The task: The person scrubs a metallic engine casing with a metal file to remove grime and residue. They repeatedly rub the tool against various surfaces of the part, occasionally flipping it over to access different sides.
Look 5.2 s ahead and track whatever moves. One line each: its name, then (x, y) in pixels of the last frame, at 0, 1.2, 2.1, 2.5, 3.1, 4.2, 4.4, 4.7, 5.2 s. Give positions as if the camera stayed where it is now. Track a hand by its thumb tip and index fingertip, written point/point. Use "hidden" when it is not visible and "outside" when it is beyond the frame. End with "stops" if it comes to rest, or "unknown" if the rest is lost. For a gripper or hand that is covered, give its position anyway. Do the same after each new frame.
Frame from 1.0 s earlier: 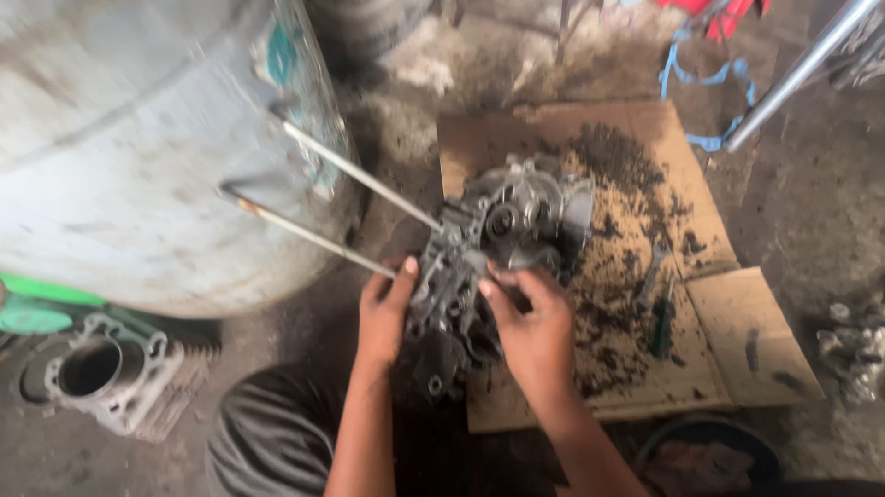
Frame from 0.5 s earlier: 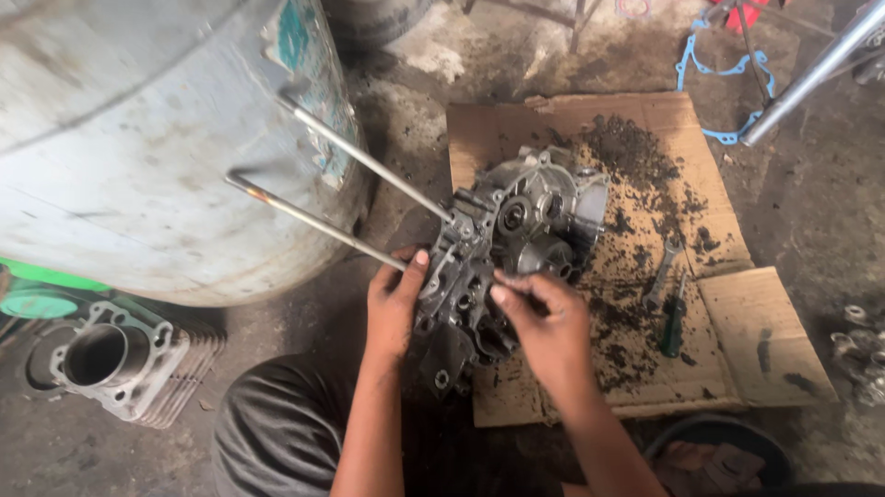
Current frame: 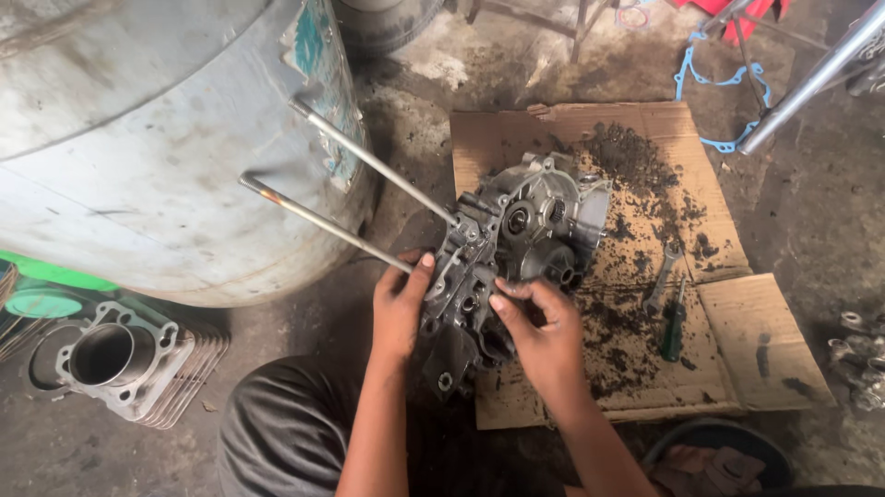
small flat gray metal file: (505, 286) (499, 265) (500, 269) (483, 300) (495, 285) (513, 275) (510, 282) (512, 269) (501, 278)
right hand: (493, 299)/(501, 302) (501, 286)/(504, 282) (506, 293)/(510, 288) (486, 318)/(490, 326) (493, 298)/(504, 301) (511, 290)/(512, 291) (511, 297)/(511, 298) (514, 288)/(516, 291) (510, 303)/(510, 298)

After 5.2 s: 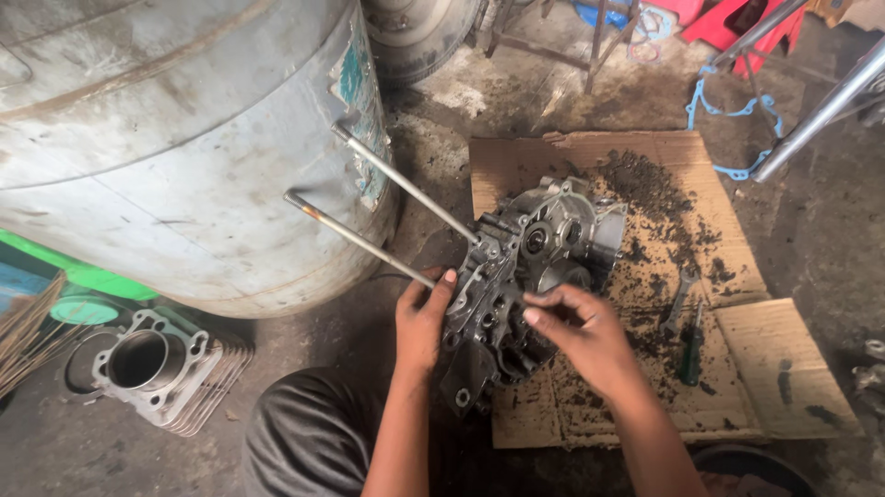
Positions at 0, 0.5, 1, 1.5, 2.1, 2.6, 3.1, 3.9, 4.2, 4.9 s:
small flat gray metal file: (520, 294) (518, 299) (509, 306) (500, 305) (492, 312) (483, 321) (484, 320) (505, 312) (499, 310) (557, 286)
right hand: (528, 318)/(528, 314) (521, 322)/(523, 315) (509, 323)/(514, 325) (502, 327)/(504, 315) (492, 332)/(492, 321) (487, 339)/(490, 331) (493, 340)/(492, 330) (507, 329)/(504, 321) (507, 329)/(513, 315) (572, 291)/(573, 277)

